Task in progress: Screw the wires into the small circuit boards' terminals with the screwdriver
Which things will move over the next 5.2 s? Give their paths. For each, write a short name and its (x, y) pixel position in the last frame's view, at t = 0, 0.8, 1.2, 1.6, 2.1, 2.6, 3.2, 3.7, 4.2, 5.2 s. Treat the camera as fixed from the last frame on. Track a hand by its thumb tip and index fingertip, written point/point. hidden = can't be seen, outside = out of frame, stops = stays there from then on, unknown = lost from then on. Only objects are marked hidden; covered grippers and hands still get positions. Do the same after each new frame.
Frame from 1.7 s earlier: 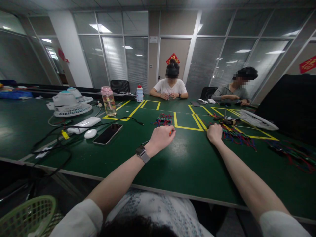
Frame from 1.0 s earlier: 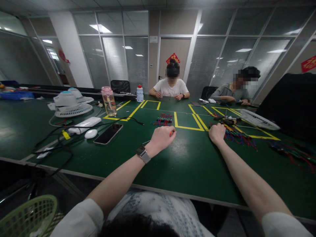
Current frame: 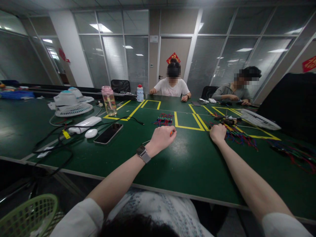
orange-handled screwdriver: (172, 133) (172, 133) (172, 133) (172, 133) (174, 135) (175, 138) (176, 139) (168, 120) (168, 128) (172, 131)
small circuit board with wires: (171, 120) (171, 120) (171, 120) (171, 120) (171, 120) (172, 121) (185, 124) (187, 137) (176, 150) (178, 150)
left hand: (175, 132)/(175, 133) (175, 132)/(174, 133) (175, 132)/(174, 133) (176, 132)/(175, 133) (178, 135)/(176, 136) (179, 137)/(177, 137) (180, 138)/(178, 139) (168, 120)/(173, 112) (169, 117)/(169, 114) (175, 123)/(177, 120)
right hand: (214, 128)/(214, 130) (213, 128)/(214, 129) (214, 127)/(214, 129) (213, 127)/(214, 129) (180, 125)/(179, 122) (173, 124)/(171, 120) (182, 126)/(183, 127) (186, 141)/(186, 142) (176, 154)/(173, 153) (176, 154)/(173, 151)

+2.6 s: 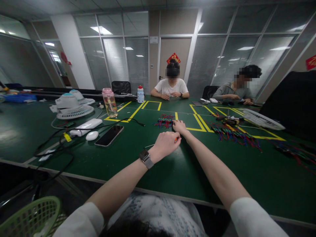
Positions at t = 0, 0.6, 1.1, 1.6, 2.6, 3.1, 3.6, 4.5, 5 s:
orange-handled screwdriver: (176, 140) (177, 141) (169, 122) (169, 130) (173, 133) (176, 134) stops
small circuit board with wires: (173, 122) (186, 126) (187, 140) (176, 154) (178, 154) (177, 155) (173, 155) (173, 155) (178, 156)
left hand: (180, 139)/(178, 139) (181, 140)/(179, 141) (168, 122)/(173, 114) (170, 120)/(170, 116) (176, 125)/(178, 122) (179, 122)/(183, 120) (183, 125)/(187, 123) (182, 124)/(187, 122) (179, 123)/(182, 120)
right hand: (173, 125)/(172, 121) (183, 127)/(184, 129) (187, 143)/(187, 143) (177, 157)/(174, 155) stops

